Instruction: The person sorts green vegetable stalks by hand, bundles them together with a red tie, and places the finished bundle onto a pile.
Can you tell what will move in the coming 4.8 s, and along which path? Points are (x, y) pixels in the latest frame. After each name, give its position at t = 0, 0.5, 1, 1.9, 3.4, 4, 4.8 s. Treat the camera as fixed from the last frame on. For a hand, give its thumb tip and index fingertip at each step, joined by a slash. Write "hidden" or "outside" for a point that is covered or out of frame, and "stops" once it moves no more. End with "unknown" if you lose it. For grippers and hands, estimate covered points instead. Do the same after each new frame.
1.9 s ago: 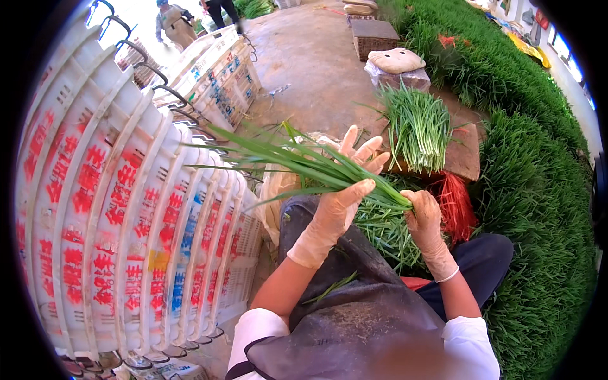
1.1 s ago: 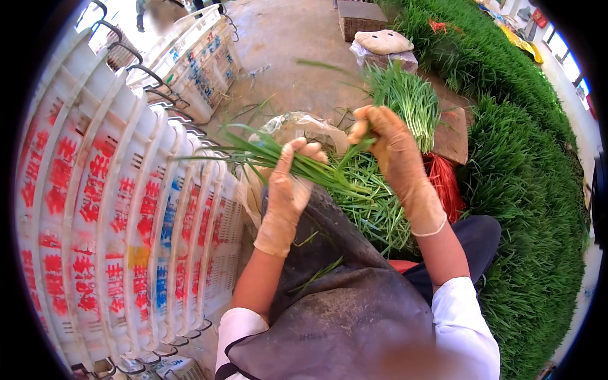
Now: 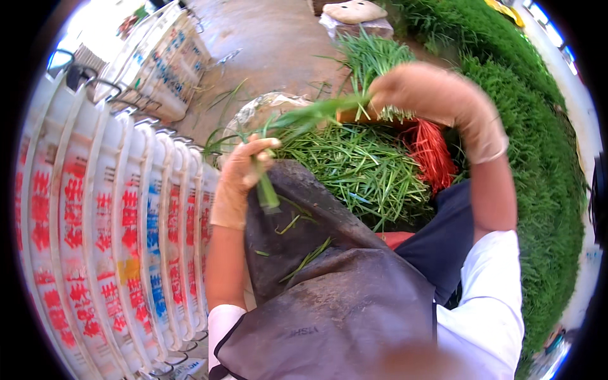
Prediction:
large bundle of green chive stalks: (375, 62) (375, 62) (391, 70) (393, 74) (385, 77) (407, 62) (395, 74)
left hand: (265, 143)/(270, 132) (296, 90)/(289, 88) (368, 78)/(366, 93) (383, 83)/(374, 83) (391, 92)/(363, 74) (405, 78)/(407, 88) (395, 83)/(376, 73)
right hand: (375, 102)/(375, 107) outside/(433, 2) (406, 88)/(412, 99) (402, 93)/(408, 93) (433, 83)/(424, 82) (411, 79)/(404, 85) (410, 87)/(409, 90)

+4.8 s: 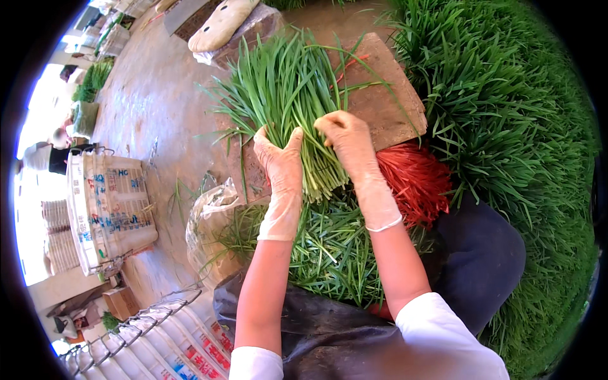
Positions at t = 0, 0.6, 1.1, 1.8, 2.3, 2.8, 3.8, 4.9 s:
large bundle of green chive stalks: (290, 109) (283, 113) (288, 117) (285, 117) (283, 119) (283, 118) (301, 133) (295, 115)
left hand: (295, 129)/(265, 126) (278, 134)/(256, 131) (268, 136)/(262, 132) (251, 146)/(262, 139) (281, 141)/(259, 131) (290, 148)/(260, 138) (279, 147)/(259, 139) (282, 147)/(270, 140)
right hand: (318, 125)/(321, 126) (307, 133)/(333, 111) (309, 135)/(343, 95) (365, 97)/(353, 109) (268, 78)/(276, 78) (235, 80)/(239, 75) (147, 175)/(142, 176) (218, 95)/(222, 60)

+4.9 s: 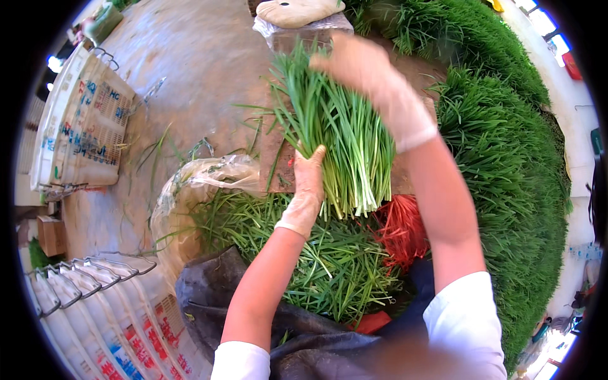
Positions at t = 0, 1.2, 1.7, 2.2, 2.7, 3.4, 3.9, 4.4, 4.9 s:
large bundle of green chive stalks: (340, 128) (335, 132) (328, 129) (341, 132) (333, 122) (350, 126) (337, 141) stops
red plastic tie: (414, 115) (414, 115) (414, 115) (414, 115) (414, 115) (414, 115) (414, 115) (396, 109) (404, 151)
left hand: (317, 151)/(304, 138) (312, 143)/(305, 137) (322, 139)/(290, 130) (298, 141)/(298, 139) (335, 138)/(294, 117) (351, 130)/(294, 112) (299, 145)/(308, 135) (275, 165)/(271, 155) (257, 156)/(252, 151)
right hand: (305, 70)/(324, 42) (310, 98)/(307, 95) (341, 98)/(364, 61) (386, 161)/(389, 144) (347, 169)/(362, 136) (410, 108)/(418, 109) (336, 73)/(328, 72) (407, 113)/(409, 111) (415, 155)/(415, 159)

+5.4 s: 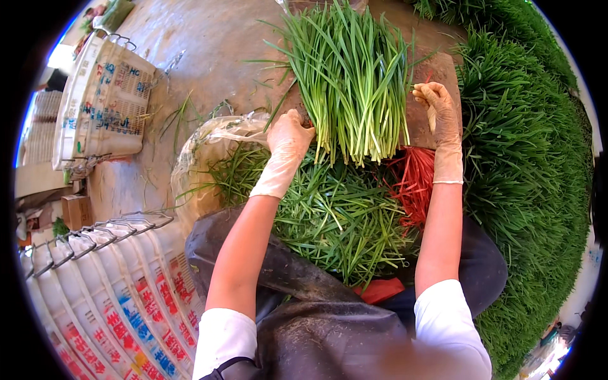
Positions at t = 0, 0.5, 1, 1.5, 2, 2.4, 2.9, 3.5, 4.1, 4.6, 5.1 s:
red plastic tie: (410, 87) (294, 97) (294, 98) (295, 91) (297, 97) (289, 96) (291, 87) (308, 89) (309, 82) (311, 86) (318, 88)
left hand: (312, 127)/(299, 123) (283, 95)/(281, 96) (290, 103)/(290, 90) (294, 97)/(295, 93) (293, 98)/(291, 98) (287, 97)/(283, 100) (293, 92)/(298, 89) (314, 96)/(309, 94) (318, 90)/(317, 94) (317, 94)/(313, 96) (321, 96)/(316, 97)
right hand: (428, 87)/(422, 84) (416, 88)/(413, 88) (328, 80)/(321, 71) (305, 96)/(310, 91) (305, 101)/(308, 97) (302, 95)/(301, 87) (302, 96)/(308, 96) (316, 89)/(318, 81) (319, 85)/(321, 82) (319, 82)/(320, 74) (326, 84)/(324, 78)

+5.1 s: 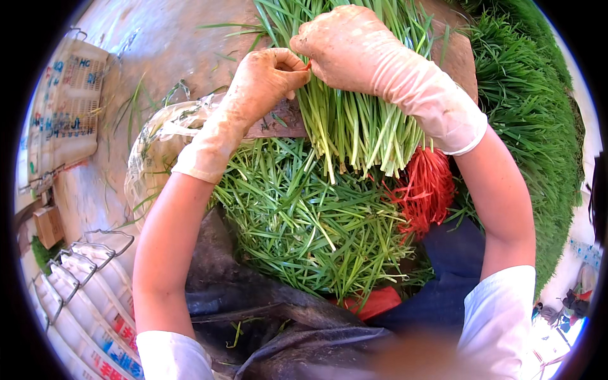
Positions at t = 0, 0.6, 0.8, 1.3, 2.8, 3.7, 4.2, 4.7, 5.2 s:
red plastic tie: (309, 66) (447, 86) (437, 83) (436, 85) (433, 69) (347, 59) (338, 73) (337, 66) (365, 53)
left hand: (307, 76)/(299, 77) (290, 60)/(291, 61) (270, 62)/(270, 63) (269, 67)/(268, 68) (289, 69)/(287, 69) (328, 74)/(327, 70) (332, 72)/(313, 57) (334, 76)/(322, 60) (368, 59)/(358, 53)
right hand: (316, 59)/(313, 50) (446, 35)/(446, 25) (446, 83)/(450, 74) (466, 68)/(465, 66) (451, 73)/(447, 73) (360, 75)/(356, 79) (351, 90)/(361, 99) (347, 81)/(352, 83) (359, 69)/(351, 69)

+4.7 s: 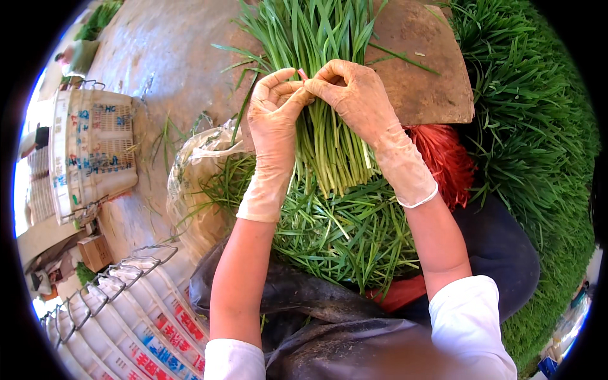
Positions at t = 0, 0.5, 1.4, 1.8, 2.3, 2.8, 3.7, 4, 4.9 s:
large bundle of green chive stalks: (321, 85) (321, 85) (316, 82) outside outside (316, 37) (323, 54) (336, 50) (373, 87)
red plastic tie: (303, 75) (318, 57) (322, 88) (357, 21) (331, 58) (316, 35) (314, 58) (312, 53) (312, 67)
left hand: (301, 84)/(292, 73) (318, 62)/(311, 59) (311, 67)/(305, 59) (317, 44)/(284, 2) (302, 40)/(287, 10) outside/(285, 11) (314, 133)/(301, 130) (324, 106)/(281, 63) (312, 105)/(297, 59)
right hand: (313, 85)/(322, 85) (316, 72)/(316, 73) (327, 51)/(323, 58) (352, 8)/(352, 5) (337, 25)/(328, 19) (350, 27)/(346, 30) (332, 55)/(330, 62) (321, 63)/(325, 60) (280, 18)/(283, 25)

